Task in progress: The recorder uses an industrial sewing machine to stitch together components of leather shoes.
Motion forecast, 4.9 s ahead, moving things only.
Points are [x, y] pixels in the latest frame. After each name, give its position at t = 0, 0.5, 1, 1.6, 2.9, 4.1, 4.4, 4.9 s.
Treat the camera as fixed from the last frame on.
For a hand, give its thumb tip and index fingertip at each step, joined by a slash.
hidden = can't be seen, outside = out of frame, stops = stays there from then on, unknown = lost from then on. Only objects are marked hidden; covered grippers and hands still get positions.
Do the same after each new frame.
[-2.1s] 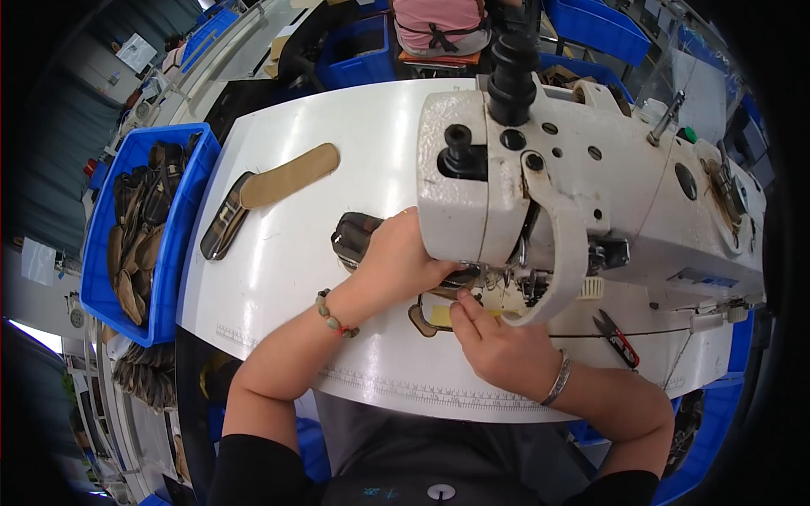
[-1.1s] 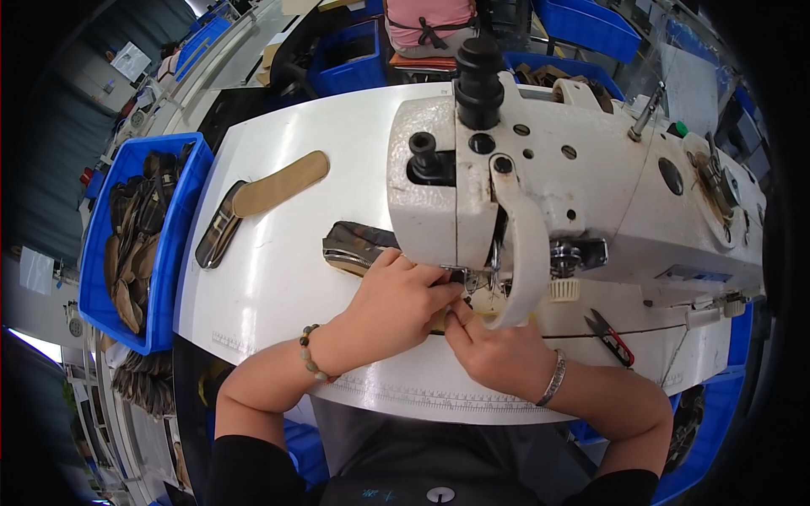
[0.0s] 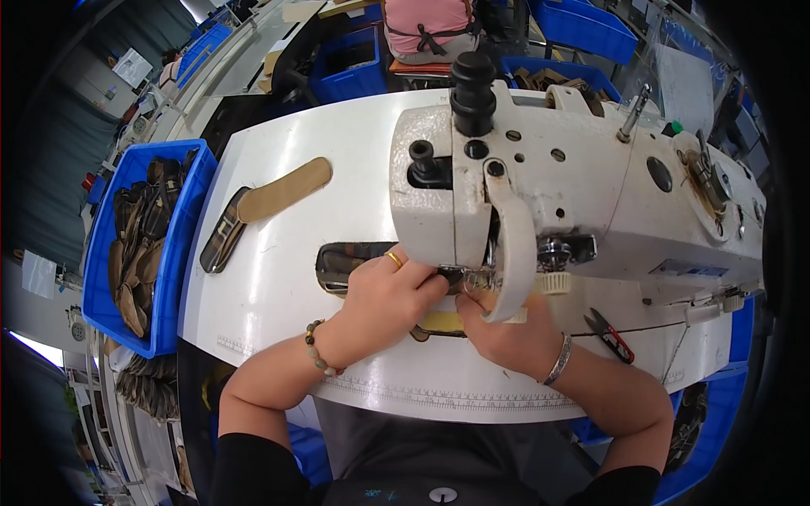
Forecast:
dark plaid shoe upper with tan lining: [361, 263] [374, 279] [409, 286] [354, 276] [410, 319] [408, 344] [419, 324] [434, 336]
left hand: [427, 290]/[431, 284] [439, 316]/[446, 295] [417, 254]/[430, 243] [441, 294]/[459, 282] [437, 289]/[447, 279] [438, 294]/[443, 283] [427, 296]/[446, 266] [422, 306]/[444, 298]
right hand: [470, 314]/[466, 300] [468, 299]/[466, 291] [478, 316]/[471, 310] [474, 313]/[472, 304] [468, 311]/[460, 294] [472, 310]/[484, 302] [466, 294]/[472, 294] [453, 350]/[460, 342]

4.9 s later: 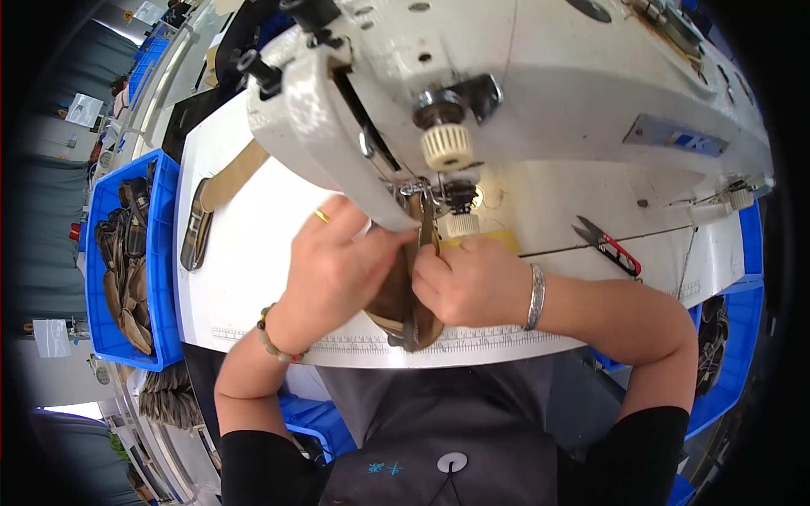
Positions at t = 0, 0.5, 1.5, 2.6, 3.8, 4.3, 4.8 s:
dark plaid shoe upper with tan lining: [405, 276] [409, 279] [418, 275] [415, 254] [392, 227] [396, 220] [398, 221]
left hand: [384, 246]/[403, 232] [398, 255]/[416, 233] [415, 269]/[437, 241] [413, 271]/[431, 246] [403, 281]/[393, 271] [416, 287]/[410, 259] [411, 282]/[418, 262]
right hand: [431, 288]/[438, 278] [446, 290]/[439, 271] [448, 318]/[454, 299] [449, 303]/[453, 284] [446, 273]/[441, 253] [449, 260]/[441, 253] [452, 280]/[458, 280]

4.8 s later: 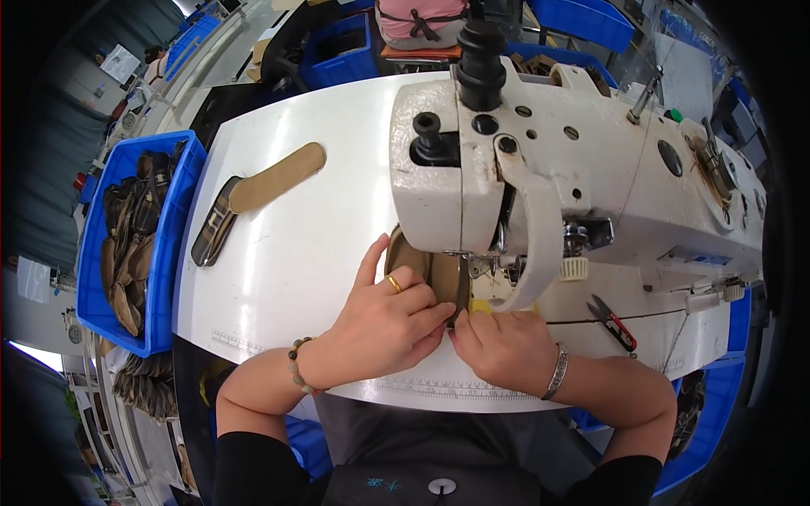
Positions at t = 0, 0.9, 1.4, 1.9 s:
dark plaid shoe upper with tan lining: [433, 272] [435, 266] [448, 271] [451, 267]
left hand: [434, 330]/[445, 314] [444, 322]/[451, 308] [438, 294]/[450, 276] [431, 300]/[449, 288]
right hand: [472, 334]/[477, 335] [469, 343]/[463, 318] [472, 316]/[460, 281] [470, 323]/[456, 290]

